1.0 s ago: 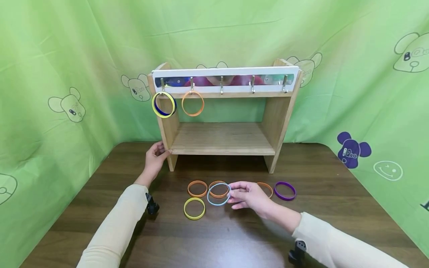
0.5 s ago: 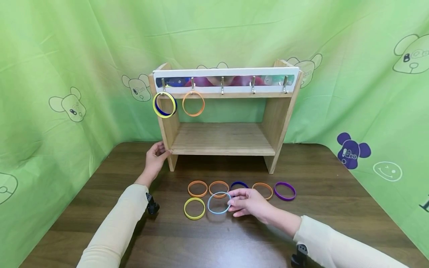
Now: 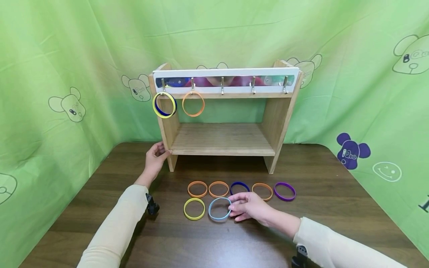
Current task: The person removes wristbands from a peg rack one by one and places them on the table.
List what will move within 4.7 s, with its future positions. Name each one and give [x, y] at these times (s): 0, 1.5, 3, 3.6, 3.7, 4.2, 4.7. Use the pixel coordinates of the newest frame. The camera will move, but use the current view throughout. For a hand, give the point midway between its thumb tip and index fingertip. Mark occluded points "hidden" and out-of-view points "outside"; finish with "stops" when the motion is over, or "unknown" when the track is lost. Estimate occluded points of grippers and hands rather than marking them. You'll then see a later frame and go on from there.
right hand: [240, 204] [239, 207] [229, 174] [217, 137] [217, 131] [212, 113] [209, 110]

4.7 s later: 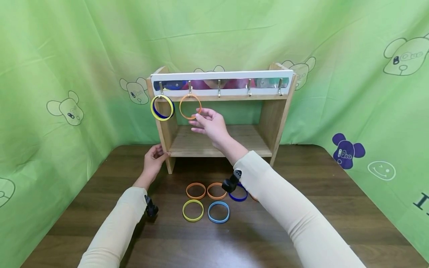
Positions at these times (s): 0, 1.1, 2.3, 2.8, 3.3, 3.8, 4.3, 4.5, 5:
orange wristband: [190, 106] [190, 101] [207, 123] [218, 142] [226, 163] [234, 178] [241, 192] [242, 196] [243, 205]
right hand: [206, 112] [207, 109] [227, 129] [238, 145] [246, 163] [254, 177] [260, 189] [262, 194] [262, 202]

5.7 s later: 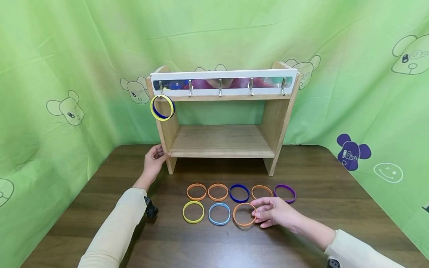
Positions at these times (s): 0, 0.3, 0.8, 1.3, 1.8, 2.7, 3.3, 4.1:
right hand: [264, 210] [264, 211] [264, 213] [264, 213] [265, 207] [248, 175] [226, 148] [191, 120]

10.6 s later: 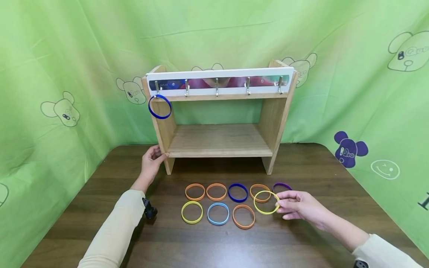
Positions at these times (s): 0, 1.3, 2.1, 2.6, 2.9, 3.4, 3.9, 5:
yellow wristband: [267, 203] [270, 217] stops
right hand: [287, 201] [290, 214] [291, 213] [287, 201] [277, 190] [256, 168] [233, 145] [185, 114]

